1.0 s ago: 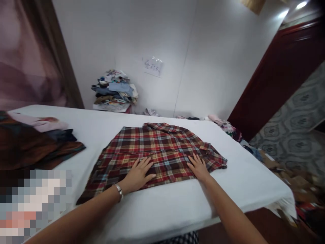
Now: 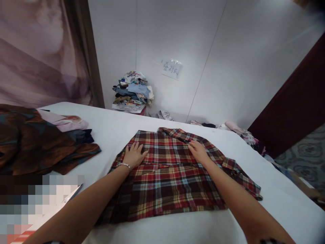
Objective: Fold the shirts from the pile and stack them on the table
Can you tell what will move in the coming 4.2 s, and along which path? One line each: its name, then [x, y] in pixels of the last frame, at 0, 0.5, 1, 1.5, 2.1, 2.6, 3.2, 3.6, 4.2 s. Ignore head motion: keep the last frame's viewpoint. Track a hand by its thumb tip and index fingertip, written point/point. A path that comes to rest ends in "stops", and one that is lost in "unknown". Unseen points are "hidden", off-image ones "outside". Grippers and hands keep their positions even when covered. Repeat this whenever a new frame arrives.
red and brown plaid shirt: [170, 173] [166, 172] [162, 176] [162, 180] [177, 184] [177, 195] [173, 198] [173, 219] [166, 191]
left hand: [147, 151]/[144, 147] [146, 152]/[142, 146] [147, 151]/[142, 146] [143, 148]/[141, 145] [145, 138]/[146, 140] [140, 172]/[142, 172] [138, 181]/[139, 184] [157, 178]/[158, 177] [180, 202]/[183, 181]
right hand: [189, 147]/[187, 144] [174, 128]/[173, 129] [215, 142]/[215, 141] [208, 174]/[201, 161] [243, 133]/[242, 130] [275, 181]/[274, 175] [289, 196]/[289, 194] [266, 168]/[264, 166] [213, 151]/[204, 143]

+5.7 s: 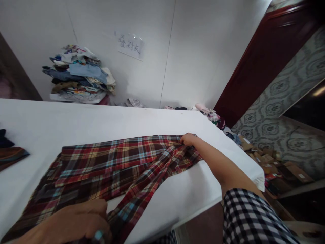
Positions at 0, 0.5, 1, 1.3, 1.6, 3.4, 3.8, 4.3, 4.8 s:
red and brown plaid shirt: [129, 166] [136, 162] [132, 166] [132, 166] [130, 167] [132, 162] [135, 163] [134, 165] [140, 162]
right hand: [185, 144]/[180, 145] [193, 135]/[189, 134] [183, 133]/[182, 131] [182, 135]/[182, 135] [182, 133]/[181, 130] [180, 139]/[179, 135] [191, 139]/[189, 139] [158, 159]/[158, 149] [154, 165]/[153, 159]

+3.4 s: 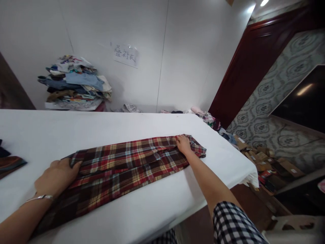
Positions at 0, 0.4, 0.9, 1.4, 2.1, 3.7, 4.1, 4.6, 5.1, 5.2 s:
red and brown plaid shirt: [131, 166] [134, 167] [133, 168] [139, 166] [144, 164] [162, 161] [153, 161] [142, 163] [121, 168] [120, 172]
right hand: [177, 141]/[175, 138] [187, 141]/[185, 141] [156, 161]/[155, 151] [152, 168]/[151, 162] unknown

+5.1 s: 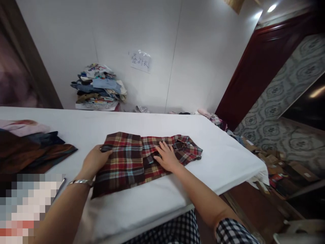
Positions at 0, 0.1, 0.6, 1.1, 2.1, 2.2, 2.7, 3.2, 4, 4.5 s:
red and brown plaid shirt: [145, 158] [144, 161] [153, 156] [168, 152] [170, 154] [170, 154] [169, 155] [169, 155] [169, 155] [166, 153]
left hand: [114, 151]/[109, 149] [110, 155]/[106, 154] [134, 137]/[131, 135] [149, 142]/[144, 140] [158, 149]/[150, 146] [157, 149]/[150, 147] [156, 150]/[150, 147] [156, 150]/[150, 146] [154, 138]/[150, 135] [147, 136]/[147, 136]
right hand: [154, 158]/[154, 149] [154, 160]/[155, 151] [165, 147]/[161, 143] [174, 147]/[175, 139] [186, 146]/[183, 143] [188, 142]/[185, 141] [184, 138]/[183, 136] [185, 138]/[183, 135] [181, 162]/[185, 154] [177, 159]/[177, 155]

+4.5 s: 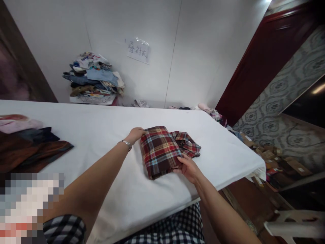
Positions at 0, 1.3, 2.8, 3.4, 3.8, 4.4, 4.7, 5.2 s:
red and brown plaid shirt: [166, 150] [142, 162] [160, 156] [162, 154] [162, 155] [161, 156] [162, 155] [164, 154]
left hand: [146, 133]/[146, 133] [91, 149]/[104, 154] [140, 146]/[138, 141] [141, 145]/[139, 141] [152, 142]/[150, 141] [157, 137]/[154, 129] [143, 135]/[137, 131] [148, 136]/[142, 133]
right hand: [177, 158]/[176, 153] [133, 159]/[131, 148] [159, 151]/[156, 147] [160, 152]/[161, 142] [176, 162]/[177, 157] [177, 171]/[178, 166] [162, 156]/[163, 149] [170, 157]/[171, 150]

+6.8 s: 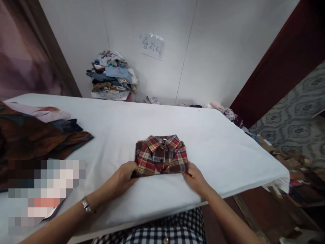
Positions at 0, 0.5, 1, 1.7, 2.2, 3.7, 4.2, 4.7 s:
red and brown plaid shirt: [161, 157] [162, 157] [161, 158] [163, 153] [164, 154] [224, 120] [219, 129] [223, 130]
left hand: [139, 176]/[140, 173] [150, 146]/[149, 145] [144, 155]/[143, 153] [149, 151]/[146, 147] [154, 154]/[150, 148] unknown
right hand: [182, 171]/[176, 170] [182, 147]/[183, 140] [182, 156]/[182, 147] [181, 146]/[183, 138] [190, 171]/[185, 171] [227, 124]/[230, 124] [226, 132]/[230, 132] [221, 139]/[223, 138]

